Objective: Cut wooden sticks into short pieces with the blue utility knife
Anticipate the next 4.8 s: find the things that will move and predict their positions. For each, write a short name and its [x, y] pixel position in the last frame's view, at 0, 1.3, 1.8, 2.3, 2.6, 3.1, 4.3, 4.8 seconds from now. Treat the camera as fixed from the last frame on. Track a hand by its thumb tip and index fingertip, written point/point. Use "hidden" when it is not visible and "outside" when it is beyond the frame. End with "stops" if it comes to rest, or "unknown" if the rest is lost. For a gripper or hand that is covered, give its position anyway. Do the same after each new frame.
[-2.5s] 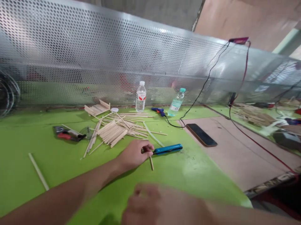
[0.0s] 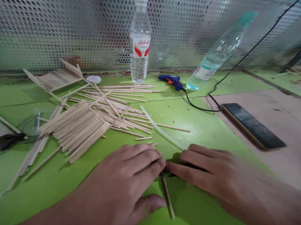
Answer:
short wooden stick: [166, 187] [165, 187] [161, 190] [165, 190] [171, 209] [168, 202] [161, 184] [161, 188]
left hand: [166, 206]/[165, 163] [168, 212]/[163, 162] [167, 207]/[161, 159] [166, 205]/[165, 163] [174, 215]/[173, 182] [167, 215]/[165, 188] [167, 206]/[161, 188] [164, 207]/[160, 194]
right hand: [190, 176]/[166, 167] [191, 187]/[167, 172] [177, 194]/[164, 180] [183, 190]/[165, 177] [184, 190]/[168, 181] [184, 190]/[163, 176] unknown

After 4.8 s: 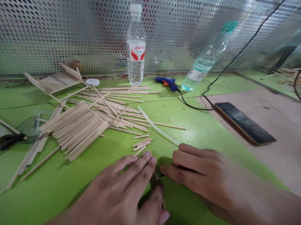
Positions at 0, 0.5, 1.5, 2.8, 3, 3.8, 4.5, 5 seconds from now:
short wooden stick: [158, 182] [155, 179] [155, 184] [161, 184] [162, 187] [163, 192] [169, 203] [169, 203]
left hand: [161, 199]/[157, 189] [160, 194]/[157, 186] [140, 176]/[146, 187] [140, 176]/[151, 182] [145, 174]/[155, 181] [154, 177]/[153, 185] [144, 171]/[144, 148] [138, 158]/[143, 137]

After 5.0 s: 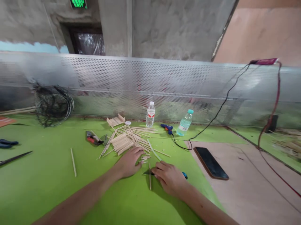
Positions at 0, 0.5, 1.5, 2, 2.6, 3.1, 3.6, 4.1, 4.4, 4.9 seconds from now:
blue utility knife: [168, 174] [170, 176] [160, 179] [161, 179] [163, 178] [162, 174] [168, 179] [169, 177] [169, 175] [169, 173]
short wooden stick: [150, 176] [150, 176] [151, 182] [152, 186] [153, 186] [154, 190] [154, 192] [155, 191] [155, 193] [155, 193]
left hand: [143, 161]/[146, 153] [141, 159]/[142, 149] [149, 174]/[150, 176] [147, 174]/[150, 176] [149, 174]/[151, 176] [149, 180]/[149, 179] [149, 180]/[148, 180] [149, 178]/[148, 180] [146, 169]/[148, 173] [143, 163]/[145, 161]
right hand: [158, 174]/[153, 174] [161, 181]/[154, 181] [159, 182]/[154, 173] [159, 180]/[156, 177] [160, 178]/[157, 179] [159, 180]/[154, 180] [161, 184]/[161, 187] [160, 182]/[160, 186] [161, 178]/[161, 181] [163, 176]/[159, 178]

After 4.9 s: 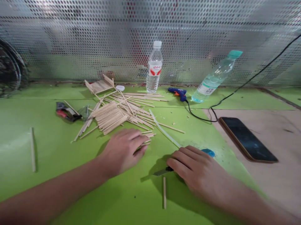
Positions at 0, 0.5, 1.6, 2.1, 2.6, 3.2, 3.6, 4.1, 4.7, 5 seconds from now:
blue utility knife: [188, 161] [197, 136] [207, 147] stops
short wooden stick: [165, 193] [165, 193] [155, 161] [148, 144] hidden hidden hidden hidden hidden hidden
bunch of short wooden pieces: [147, 137] [146, 138] [149, 138] [147, 140] [146, 142] [149, 144] stops
left hand: [145, 145]/[148, 142] [137, 146]/[149, 137] [144, 141]/[149, 140] [143, 143]/[150, 144] [137, 146]/[147, 143] [149, 147]/[148, 146] [145, 146]/[149, 147] [144, 145]/[148, 145] [146, 145]/[151, 145] [153, 163]/[160, 142]
right hand: [177, 166]/[169, 166] [193, 136]/[183, 127] [164, 157]/[158, 160] [155, 141]/[151, 138] [156, 141]/[149, 141] [155, 142]/[149, 142] [156, 143]/[149, 142] [155, 145]/[147, 146] [155, 143]/[147, 140] [169, 135]/[154, 123]

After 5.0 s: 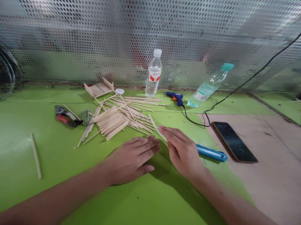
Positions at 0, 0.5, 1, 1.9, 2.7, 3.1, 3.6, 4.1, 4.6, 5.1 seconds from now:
wooden stick panel with legs: [112, 122] [112, 122] [112, 122] [112, 122] [112, 122] [112, 122] [115, 119] [98, 128] [105, 195] [91, 160]
left hand: [153, 167]/[159, 147] [155, 178]/[163, 147] [150, 160]/[158, 145] [146, 149]/[148, 149] [143, 172]/[143, 177] [110, 207]/[115, 198] [127, 128]/[125, 122] [96, 142]/[105, 141] outside/[111, 211] [109, 168]/[116, 154]
right hand: [168, 141]/[155, 131] [170, 140]/[157, 127] [161, 142]/[153, 128] [155, 148]/[148, 149] [155, 147]/[149, 148] [158, 142]/[150, 143] [163, 138]/[154, 134] [162, 138]/[153, 133] [160, 137]/[152, 133] [157, 137]/[151, 133]

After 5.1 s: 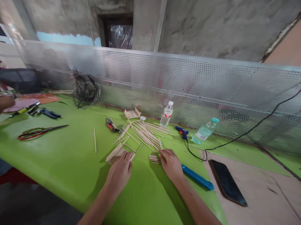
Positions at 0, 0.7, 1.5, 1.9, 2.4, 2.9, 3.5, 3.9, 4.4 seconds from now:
long wooden stick: hidden hidden [171, 195] [160, 180] stops
translucent hot glue stick: [161, 145] [161, 145] [161, 145] [166, 156] [163, 153] [191, 206] [215, 136] [177, 151] [176, 149]
left hand: [128, 163]/[133, 156] [123, 157]/[127, 151] [122, 160]/[127, 150] [122, 159]/[123, 149] [156, 160]/[162, 158] [155, 164]/[158, 162] stops
right hand: [161, 154]/[158, 151] [154, 149]/[155, 144] [197, 201]/[193, 205] [173, 169]/[172, 170] [174, 167]/[167, 163] [185, 174]/[175, 166] [205, 151]/[197, 151] [192, 157]/[190, 157] [192, 157]/[188, 156]

